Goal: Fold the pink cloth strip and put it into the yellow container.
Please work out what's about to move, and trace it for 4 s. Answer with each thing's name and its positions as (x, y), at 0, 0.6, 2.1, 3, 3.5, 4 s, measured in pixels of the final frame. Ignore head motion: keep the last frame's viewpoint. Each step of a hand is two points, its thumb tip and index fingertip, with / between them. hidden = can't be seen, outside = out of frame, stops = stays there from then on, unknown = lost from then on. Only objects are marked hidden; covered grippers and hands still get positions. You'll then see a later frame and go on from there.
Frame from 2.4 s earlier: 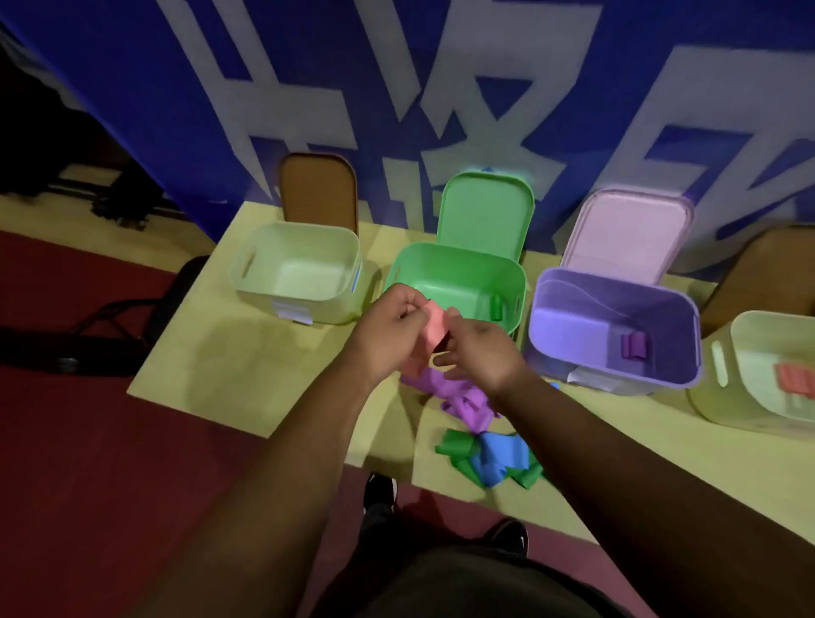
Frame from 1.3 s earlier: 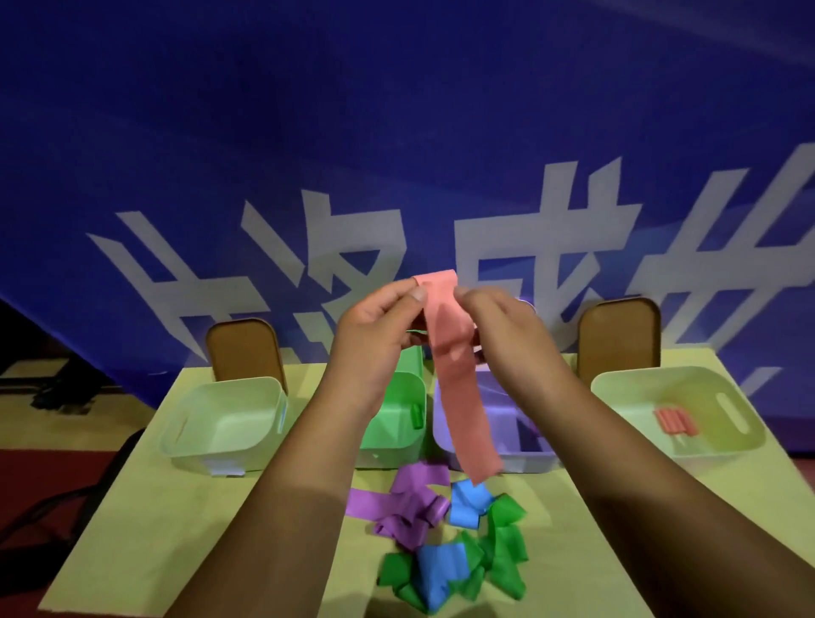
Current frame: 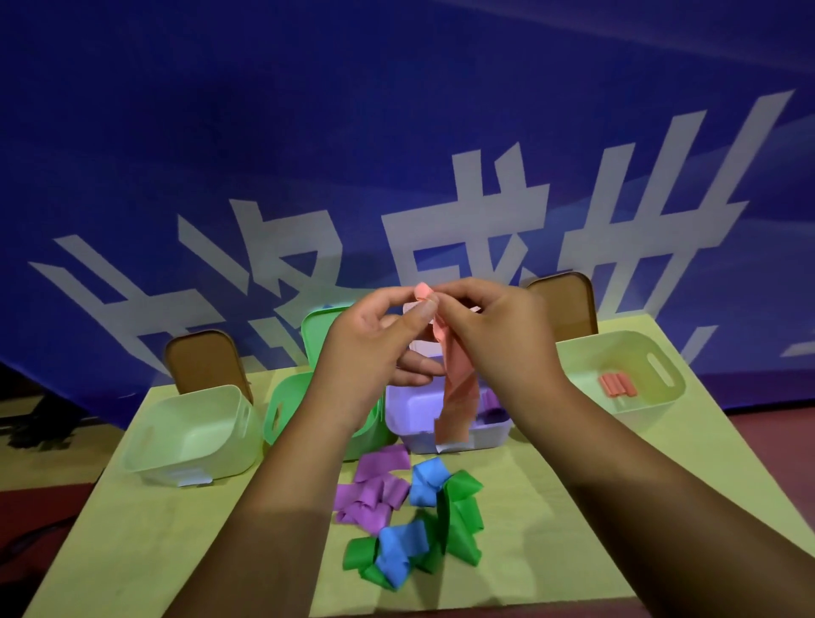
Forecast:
pink cloth strip: (456, 370) (435, 390) (214, 415) (218, 411) (274, 408) (355, 397)
left hand: (432, 301)/(430, 291) (423, 327)/(414, 316) (174, 364)/(185, 324) (221, 390)/(213, 368) (272, 394)/(265, 384) (329, 375)/(335, 344)
right hand: (438, 292)/(430, 294) (425, 311)/(417, 309) (194, 342)/(198, 336) (225, 345)/(223, 357) (274, 352)/(268, 371) (349, 347)/(346, 358)

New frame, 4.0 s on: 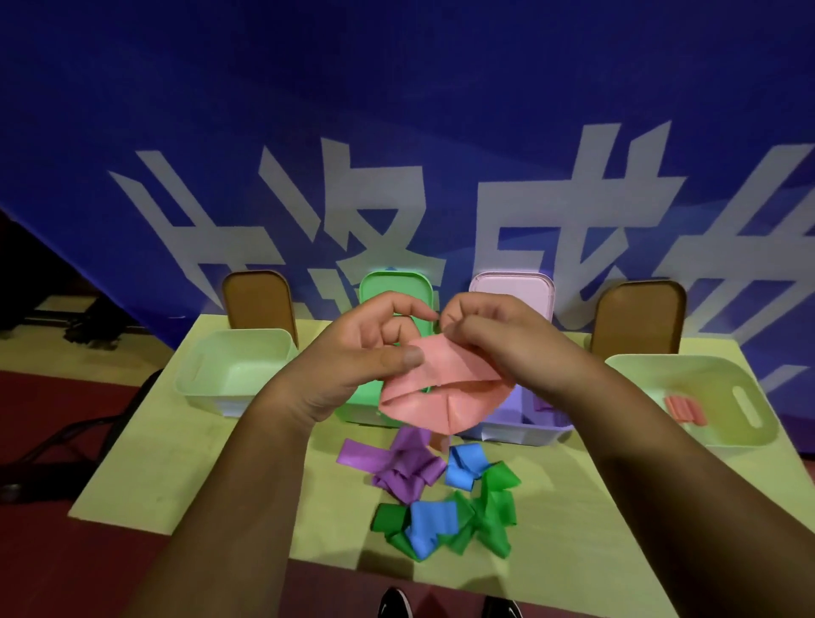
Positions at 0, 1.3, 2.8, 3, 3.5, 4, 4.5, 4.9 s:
pink cloth strip: (446, 385) (507, 396) (498, 281) (513, 266) (525, 265) (531, 260) (539, 272) (545, 280)
left hand: (422, 356)/(429, 322) (456, 342)/(439, 339) (487, 215)/(496, 197) (489, 207)/(495, 188) (518, 190)/(521, 174) (519, 179)/(521, 174) (540, 178)/(530, 167) (534, 191)/(533, 180)
right hand: (448, 330)/(444, 341) (479, 348)/(476, 372) (511, 230)/(507, 234) (522, 213)/(518, 219) (546, 195)/(540, 206) (552, 178)/(537, 195) (572, 180)/(551, 197) (576, 188)/(555, 203)

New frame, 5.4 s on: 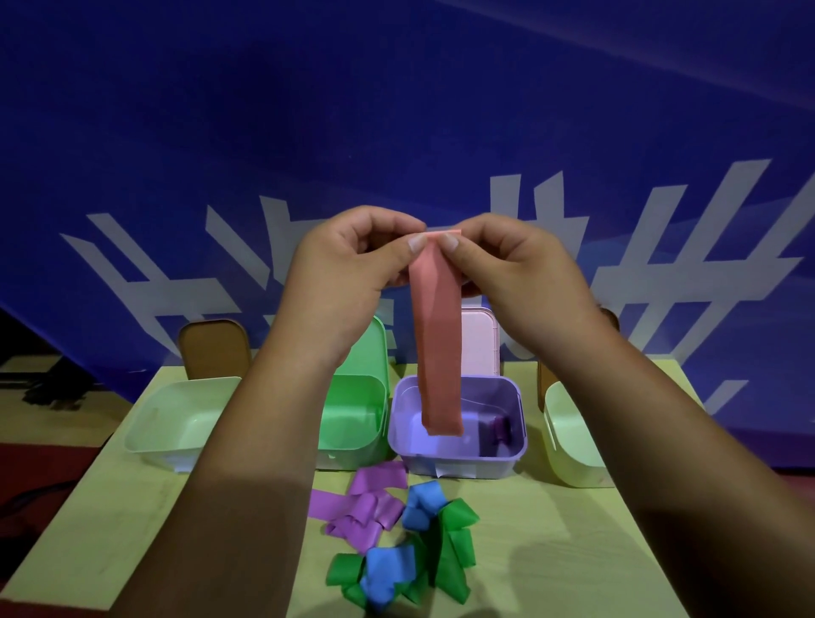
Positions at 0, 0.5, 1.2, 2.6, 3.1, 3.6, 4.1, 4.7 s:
pink cloth strip: (438, 330) (455, 323) (450, 335) (438, 328) (432, 328) (422, 324) (433, 331) (453, 326)
left hand: (415, 243)/(415, 233) (424, 250)/(424, 243) (432, 253)/(430, 251) (425, 267)/(418, 240) (413, 263)/(407, 243) (408, 271)/(396, 243) (409, 265)/(414, 258) (424, 258)/(423, 254)
right hand: (453, 240)/(440, 250) (461, 244)/(448, 250) (463, 252)/(451, 255) (444, 253)/(440, 253) (432, 260)/(429, 251) (426, 259)/(420, 259) (446, 263)/(435, 254) (460, 254)/(451, 248)

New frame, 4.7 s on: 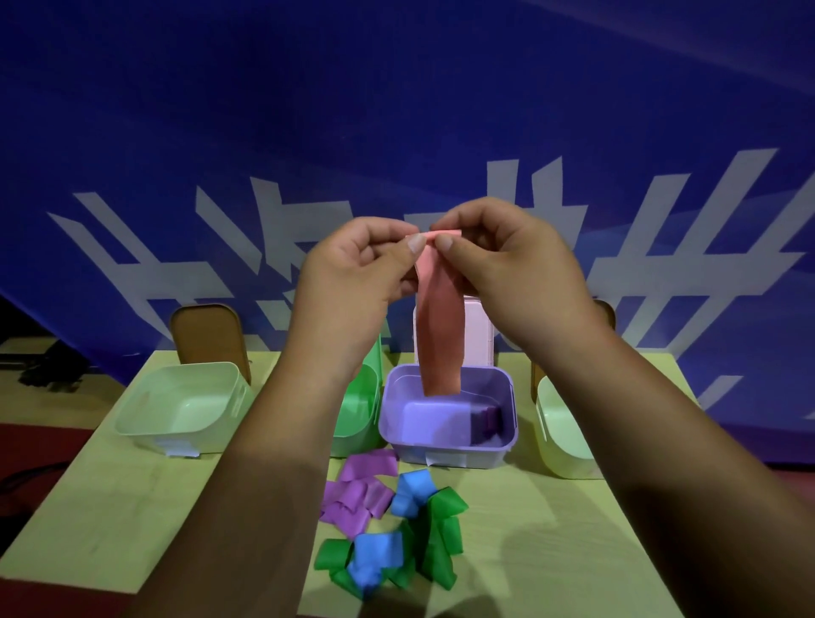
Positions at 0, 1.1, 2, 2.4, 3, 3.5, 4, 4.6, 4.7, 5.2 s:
pink cloth strip: (441, 313) (452, 306) (380, 321) (361, 311) (377, 310) (406, 311) (406, 316) (355, 314) (345, 305) (316, 308)
left hand: (412, 243)/(411, 239) (446, 251)/(441, 225) (374, 265)/(370, 229) (357, 262)/(355, 224) (373, 253)/(372, 229) (381, 251)/(383, 226) (387, 259)/(387, 233) (344, 258)/(341, 234) (333, 255)/(330, 231) (295, 254)/(292, 229)
right hand: (449, 239)/(439, 233) (473, 224)/(464, 216) (400, 243)/(390, 228) (382, 257)/(370, 237) (397, 261)/(391, 231) (413, 242)/(408, 236) (418, 249)/(413, 239) (373, 251)/(370, 243) (365, 240)/(360, 244) (329, 240)/(322, 236)

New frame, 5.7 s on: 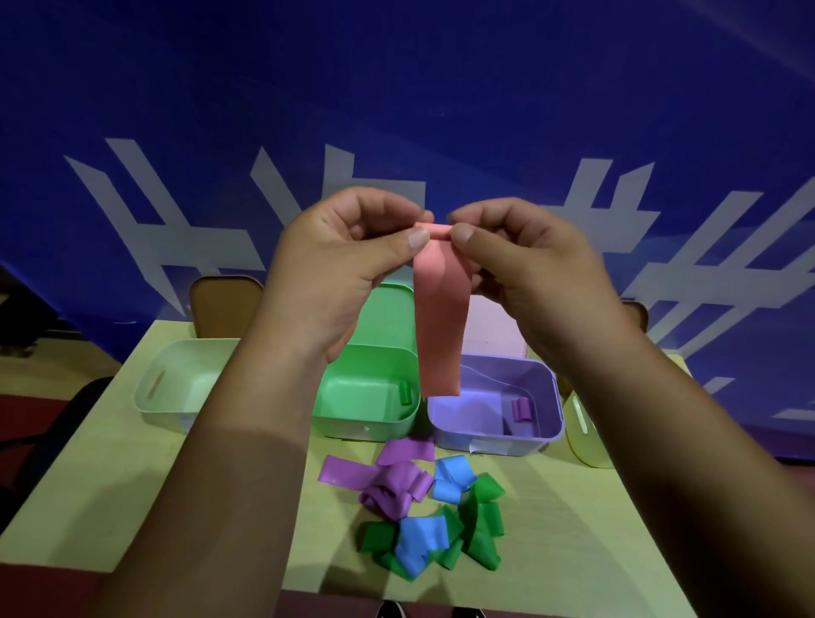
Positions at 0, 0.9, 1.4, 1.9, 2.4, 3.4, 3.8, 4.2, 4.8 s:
pink cloth strip: (441, 307) (392, 326) (368, 332) (374, 331) (378, 327) (390, 303) (403, 289) (414, 283) (417, 289)
left hand: (419, 245)/(415, 219) (372, 262)/(371, 242) (344, 268)/(343, 241) (358, 258)/(353, 237) (365, 264)/(355, 241) (381, 239)/(380, 226) (399, 244)/(398, 221) (410, 234)/(409, 207) (408, 239)/(412, 208)
right hand: (461, 236)/(456, 231) (411, 260)/(406, 240) (389, 259)/(380, 252) (401, 258)/(392, 247) (398, 258)/(394, 252) (410, 234)/(408, 234) (428, 232)/(426, 228) (441, 235)/(438, 224) (446, 230)/(440, 231)

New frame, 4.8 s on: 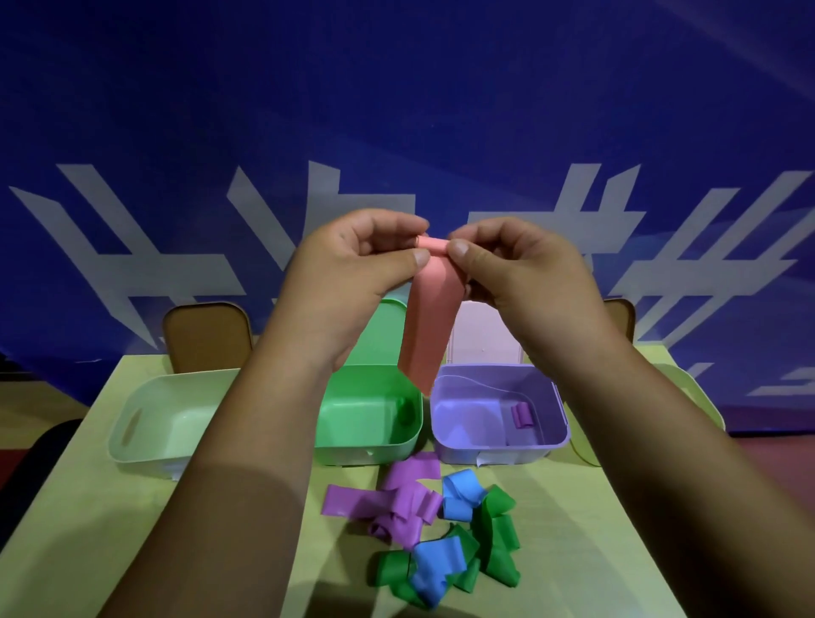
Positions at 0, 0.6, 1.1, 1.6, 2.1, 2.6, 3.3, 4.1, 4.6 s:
pink cloth strip: (432, 312) (418, 331) (401, 317) (397, 325) (397, 342) (379, 348) (337, 351) (438, 330) (565, 315)
left hand: (418, 261)/(420, 227) (404, 282)/(398, 250) (385, 281)/(384, 260) (387, 286)/(386, 258) (388, 297)/(385, 271) (360, 299)/(360, 275) (313, 318)/(307, 284) (418, 295)/(414, 267) (552, 288)/(547, 261)
right hand: (458, 248)/(452, 250) (438, 272)/(429, 273) (422, 271)/(417, 262) (423, 280)/(418, 273) (417, 299)/(416, 283) (392, 292)/(386, 281) (348, 303)/(341, 290) (456, 281)/(447, 268) (594, 284)/(578, 273)

